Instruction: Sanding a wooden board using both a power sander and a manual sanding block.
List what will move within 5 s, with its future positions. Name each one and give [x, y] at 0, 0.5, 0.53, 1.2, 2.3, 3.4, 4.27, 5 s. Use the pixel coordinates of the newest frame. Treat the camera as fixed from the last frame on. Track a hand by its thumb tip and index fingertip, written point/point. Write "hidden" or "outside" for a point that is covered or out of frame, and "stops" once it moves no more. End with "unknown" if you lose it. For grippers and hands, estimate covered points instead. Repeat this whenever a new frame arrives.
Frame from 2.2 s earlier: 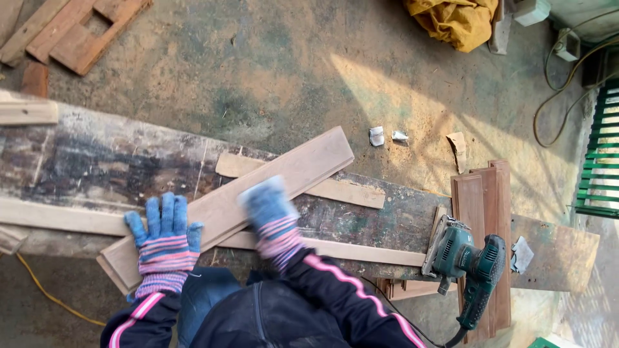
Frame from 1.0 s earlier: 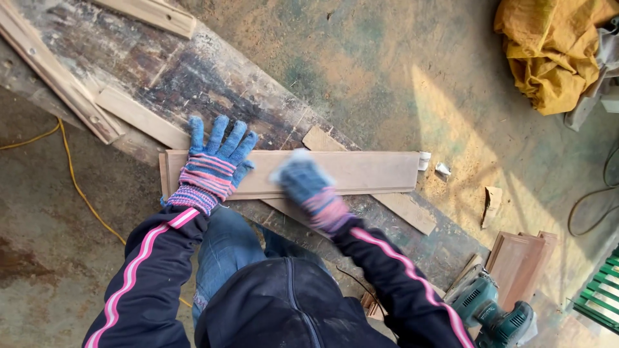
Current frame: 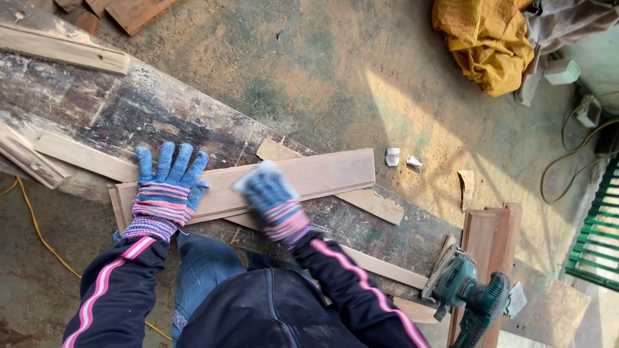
wide pale wooden board: [244, 189] [247, 182] [247, 181] [294, 191] [256, 187] [246, 183] stops
white sanding block: [256, 178] [296, 180] [314, 175] [435, 223] [411, 198] [265, 147] [325, 157] [329, 160]
left hand: [205, 189]/[203, 154] [209, 184]/[204, 147] [210, 184]/[204, 147] [281, 213]/[260, 188] [288, 201]/[284, 194] [207, 181]/[188, 151] stops
right hand: [267, 202]/[260, 178] [297, 203]/[294, 179] [312, 198]/[310, 174] [433, 233]/[439, 222] [407, 205]/[414, 189] [269, 171]/[266, 146] [311, 175]/[317, 150] [317, 187]/[314, 163]

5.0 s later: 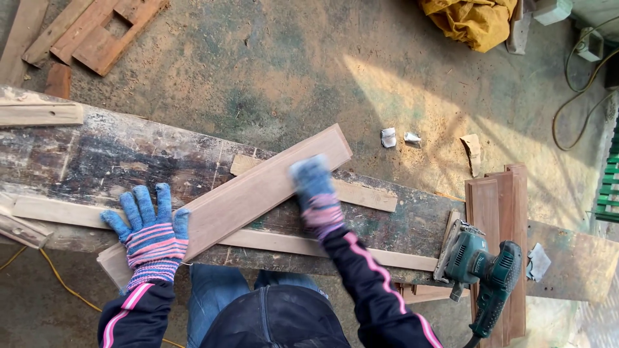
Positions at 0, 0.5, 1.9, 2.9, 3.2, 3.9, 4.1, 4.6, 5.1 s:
wide pale wooden board: [225, 209] [225, 208] [254, 196] [249, 202] [248, 209] [244, 209] [250, 209] [249, 193] [254, 187]
white sanding block: [309, 168] [285, 165] [195, 189] [180, 220] [258, 211] [168, 241] [164, 243] [175, 234] [209, 210]
left hand: [185, 214]/[161, 185] [183, 214]/[156, 185] [171, 244]/[175, 246] [155, 240]/[138, 255] [148, 242]/[128, 250] [139, 236]/[124, 246] [139, 234]/[127, 244] [138, 232]/[122, 244] [148, 226]/[132, 236]
right hand: [301, 198]/[294, 174] [282, 200]/[269, 173] [196, 214]/[181, 193] [204, 244]/[180, 227] [270, 234]/[249, 229] [194, 256]/[178, 240] [187, 279]/[159, 269] [211, 225]/[188, 225] [225, 232]/[203, 220]

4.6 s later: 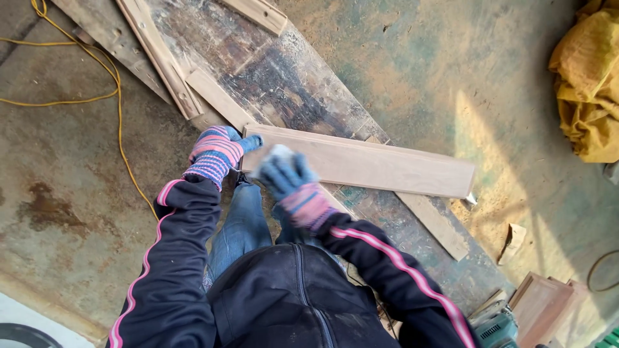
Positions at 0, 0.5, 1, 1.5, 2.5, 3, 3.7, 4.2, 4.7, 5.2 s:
wide pale wooden board: [358, 163] [356, 159] [333, 152] [331, 152] [330, 151] [326, 150] [323, 149] [324, 157] [319, 161] [320, 162]
white sanding block: [275, 160] [315, 157] [395, 166] [436, 182] [387, 174] [419, 182] [350, 158] [334, 139] [343, 142] [339, 146]
left hand: [259, 141]/[231, 143] [264, 141]/[239, 141] [309, 141]/[304, 105] [310, 143]/[312, 114] [307, 142]/[310, 114] [305, 141]/[308, 114] [303, 141]/[305, 114] [300, 152]/[300, 122] stops
right hand: [307, 171]/[290, 160] [315, 183]/[308, 163] [368, 181]/[380, 160] [402, 186]/[415, 169] [367, 193]/[364, 178] [394, 199]/[394, 179] [347, 188]/[347, 161] [328, 164]/[333, 138] [330, 165]/[338, 137] [330, 174]/[340, 144]

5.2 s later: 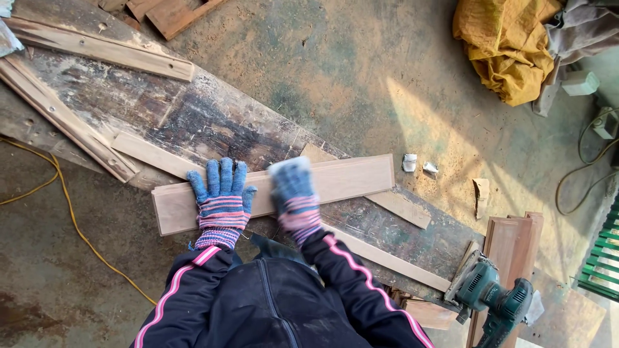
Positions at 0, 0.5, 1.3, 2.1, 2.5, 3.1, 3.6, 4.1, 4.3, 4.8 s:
wide pale wooden board: [275, 191] [272, 191] [280, 186] [285, 180] [289, 176] [290, 176] [289, 177] [285, 181] [284, 181] [283, 187]
white sanding block: [289, 169] [288, 181] [380, 172] [355, 180] [390, 155] [388, 153] [386, 149] [390, 143] [290, 167] [304, 163]
left hand: [253, 193]/[241, 164] [252, 191]/[240, 163] [260, 194]/[259, 159] [262, 191]/[260, 153] [266, 192]/[258, 153] [267, 192]/[259, 155] [268, 195]/[261, 158] [267, 198]/[259, 160] stops
right hand: [291, 197]/[289, 167] [296, 208]/[290, 181] [356, 184]/[364, 168] [335, 179]/[358, 164] [361, 158]/[384, 149] [361, 155]/[384, 146] [355, 157]/[370, 143] [366, 157]/[377, 137] [284, 190]/[290, 162] [292, 184]/[300, 155]

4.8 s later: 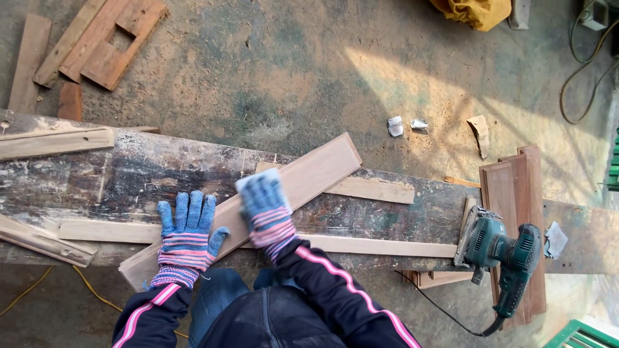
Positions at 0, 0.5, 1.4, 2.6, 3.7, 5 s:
wide pale wooden board: [241, 215] [239, 217] [238, 221] [238, 222] [238, 221] [250, 204]
white sanding block: [258, 183] [260, 182] [335, 158] [245, 225] [271, 208] [316, 180]
left hand: [226, 233]/[209, 197] [219, 223]/[192, 193] [213, 222]/[188, 194] [213, 233]/[194, 199] [212, 232]/[196, 199] [223, 233]/[221, 198]
right hand: [253, 207]/[249, 178] [255, 207]/[257, 178] [305, 186]/[310, 160] [262, 241]/[249, 219] [270, 233]/[260, 213] [288, 177]/[314, 170]

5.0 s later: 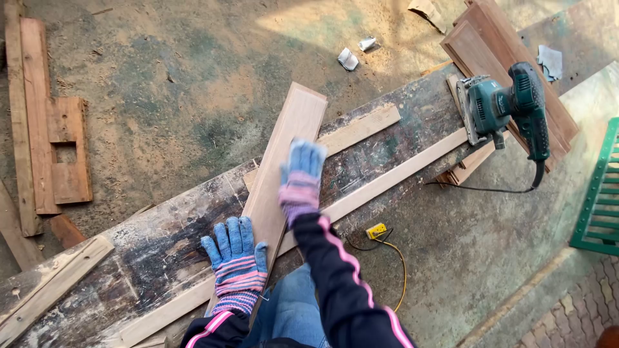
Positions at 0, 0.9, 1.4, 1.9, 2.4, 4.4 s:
wide pale wooden board: [269, 208] [272, 208] [267, 206] [265, 220] [262, 227] outside
white sanding block: [308, 151] [316, 136] [290, 133] [290, 131] [250, 214] [289, 260]
left hand: [264, 246]/[243, 219] [273, 243]/[252, 218] [273, 245]/[248, 219] [287, 274]/[245, 248] [226, 319]/[231, 327] outside
right hand: [283, 166]/[299, 144] [300, 154]/[310, 127] [282, 161]/[277, 135] [287, 157]/[277, 136] [257, 241]/[241, 225] [307, 276]/[288, 269]

